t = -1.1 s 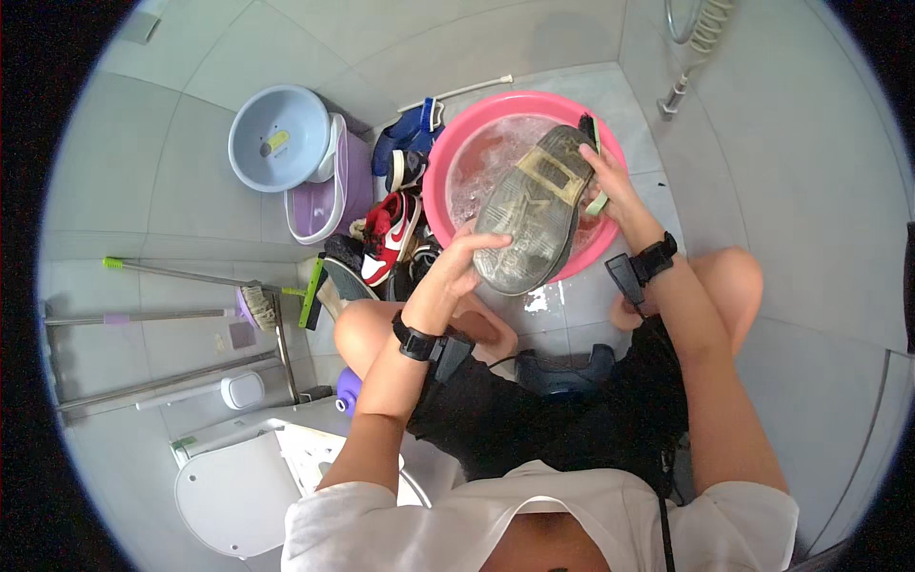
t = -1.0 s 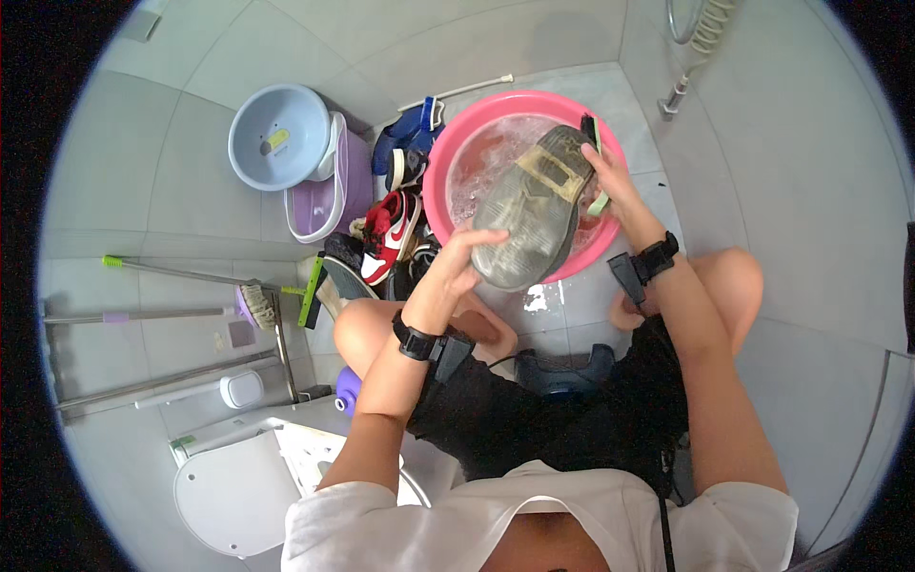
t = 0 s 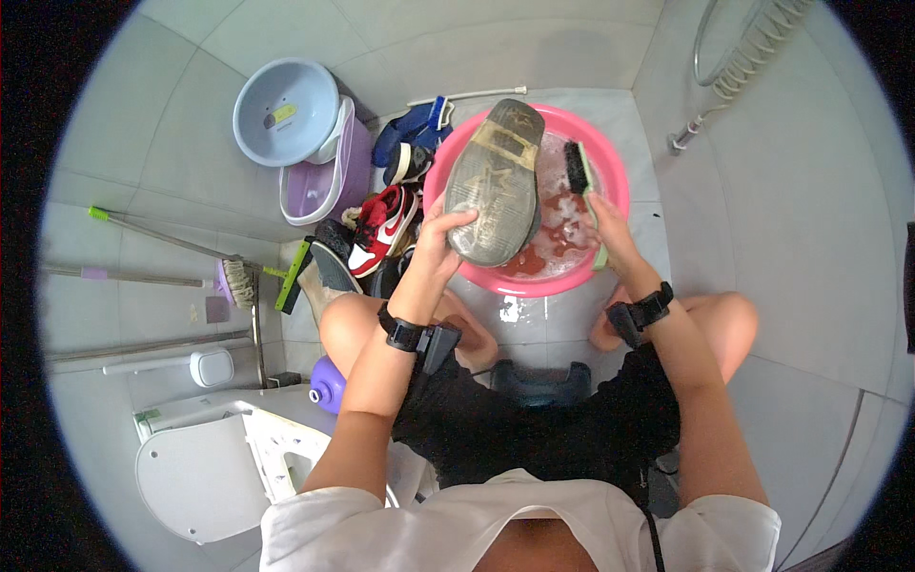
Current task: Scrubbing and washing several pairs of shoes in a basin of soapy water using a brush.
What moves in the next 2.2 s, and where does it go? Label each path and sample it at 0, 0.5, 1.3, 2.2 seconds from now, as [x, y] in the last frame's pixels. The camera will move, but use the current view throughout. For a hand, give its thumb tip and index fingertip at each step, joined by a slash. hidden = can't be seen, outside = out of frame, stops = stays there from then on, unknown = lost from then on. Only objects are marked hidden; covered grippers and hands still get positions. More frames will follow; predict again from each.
dark shoe with worn grey sole: [495, 184] [517, 202] [514, 231] [516, 229]
light green scrub brush with black bristles: [583, 183] [587, 154] [559, 164] [573, 157]
left hand: [476, 211]/[477, 178] [497, 230]/[515, 203] [491, 264]/[509, 221] [492, 231]/[508, 206]
right hand: [593, 193]/[585, 191] [594, 192]/[591, 173] [583, 198]/[578, 178] [592, 198]/[594, 169]

